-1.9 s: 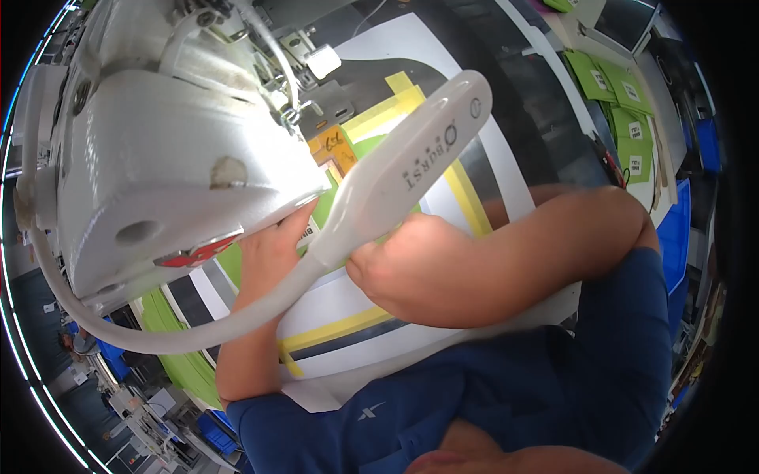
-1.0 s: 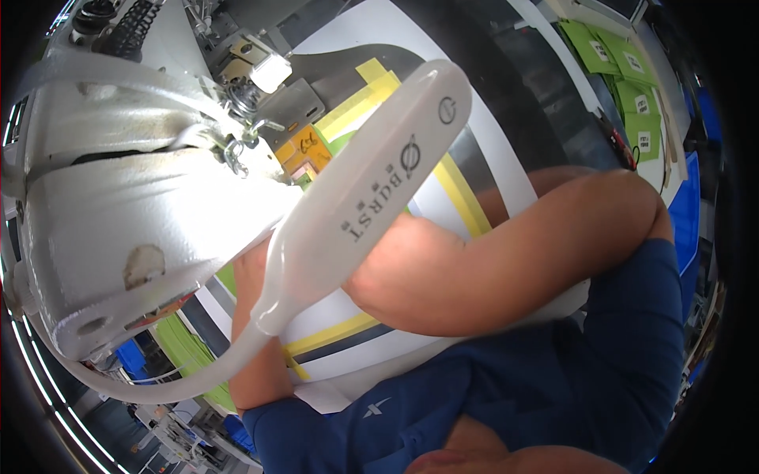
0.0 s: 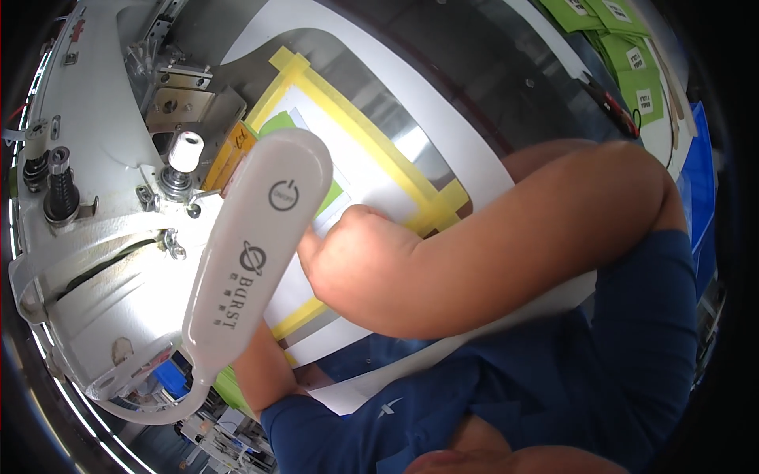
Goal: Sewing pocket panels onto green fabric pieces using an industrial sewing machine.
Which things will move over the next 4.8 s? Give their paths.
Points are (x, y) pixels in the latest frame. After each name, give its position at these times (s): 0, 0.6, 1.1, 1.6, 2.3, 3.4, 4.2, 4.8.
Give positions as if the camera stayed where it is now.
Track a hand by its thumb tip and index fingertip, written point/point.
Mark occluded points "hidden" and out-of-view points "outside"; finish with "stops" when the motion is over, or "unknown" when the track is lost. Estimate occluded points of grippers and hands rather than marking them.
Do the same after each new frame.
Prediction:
green fabric piece with labeled pocket: (285, 133) (285, 133) (285, 133) (324, 160) (252, 309) (335, 423) hidden hidden
left hand: (261, 225)/(241, 182) (242, 241)/(223, 228) (216, 249)/(205, 240) (250, 235)/(241, 220) (252, 312)/(251, 316) (275, 418)/(277, 417) (409, 250)/(399, 221) (411, 254)/(406, 227)
right hand: (385, 283)/(355, 252) (390, 270)/(365, 251) (411, 281)/(376, 252) (439, 282)/(413, 257) (421, 287)/(428, 249) (425, 284)/(431, 249) (549, 49)/(558, 45) (559, 37)/(564, 36)

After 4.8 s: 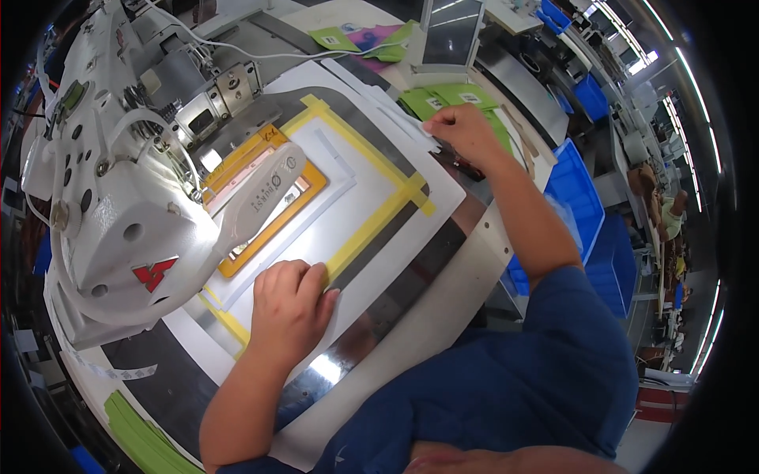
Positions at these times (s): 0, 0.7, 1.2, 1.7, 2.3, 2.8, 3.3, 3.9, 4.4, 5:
white backing strip: (385, 104) (279, 246) (260, 216) (264, 208) (262, 201) (257, 202) (257, 201) (255, 204) (240, 250) (245, 234)
plain green fabric piece: (142, 438) (142, 438) (142, 438) (142, 438) (142, 438) (142, 438) (142, 438) (142, 438) (142, 438) (151, 453)
left hand: (329, 298)/(323, 270) (296, 320)/(262, 297) (355, 322)/(322, 268) (350, 315)/(312, 254) (345, 307)/(309, 242) (345, 309)/(306, 242) (345, 305)/(310, 238) (333, 318)/(290, 256) (258, 378)/(208, 352) (150, 440)/(144, 438)
right hand: (424, 130)/(429, 129) (331, 227)/(338, 219) (336, 216)/(340, 209) (341, 242)/(317, 227) (338, 244)/(322, 223) (321, 182)/(312, 177) (320, 186)/(298, 179) (310, 209)/(304, 202) (291, 248)/(270, 241) (322, 238)/(299, 227)

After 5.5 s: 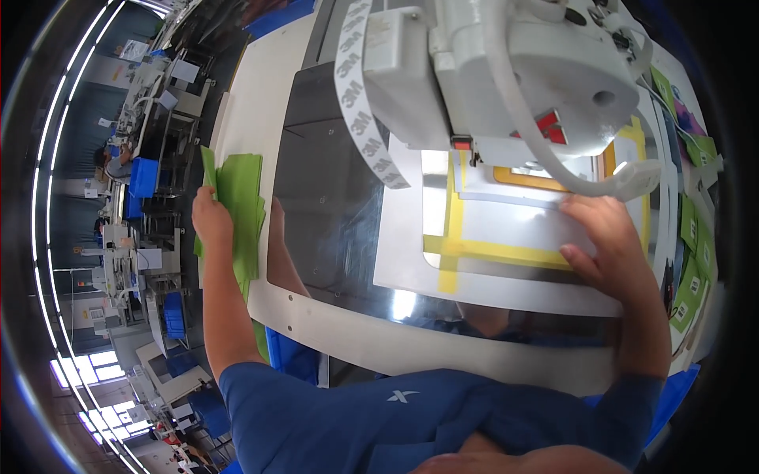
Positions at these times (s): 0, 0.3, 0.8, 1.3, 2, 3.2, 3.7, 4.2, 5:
plain green fabric piece: (225, 207) (325, 154) (388, 172) (399, 173) (579, 154) (563, 155) (558, 157) (560, 153) (547, 152)
left hand: (214, 201)/(213, 187) (327, 221)/(325, 186) (395, 258)/(375, 208) (392, 254)/(372, 205) (473, 249)/(473, 193) (473, 279)/(475, 212) (481, 279)/(483, 215) (475, 281)/(482, 214) (466, 278)/(474, 214)
right hand: (567, 251)/(570, 210) (542, 261)/(545, 223) (484, 252)/(476, 227) (477, 253)/(481, 231) (601, 255)/(614, 223) (593, 264)/(609, 254) (601, 262)/(615, 252) (612, 249)/(621, 243) (606, 261)/(610, 254)

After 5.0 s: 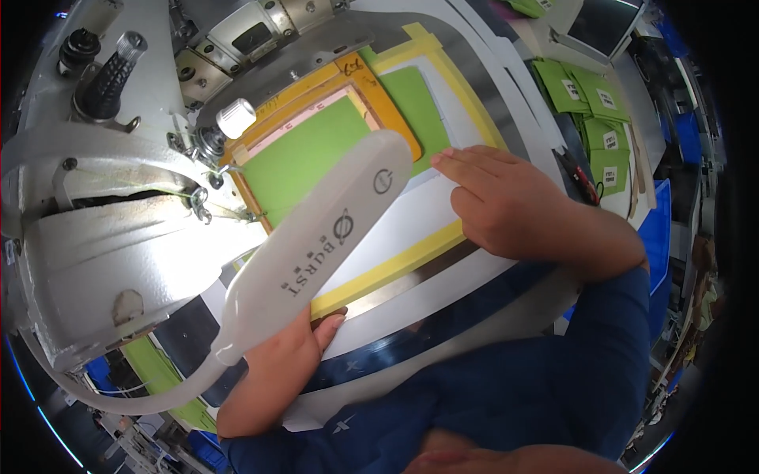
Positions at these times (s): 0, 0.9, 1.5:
left hand: (338, 319)/(298, 265) (300, 265)/(244, 211) (332, 275)/(286, 233)
right hand: (472, 208)/(472, 199) (493, 177)/(494, 164) (605, 96)/(598, 81)

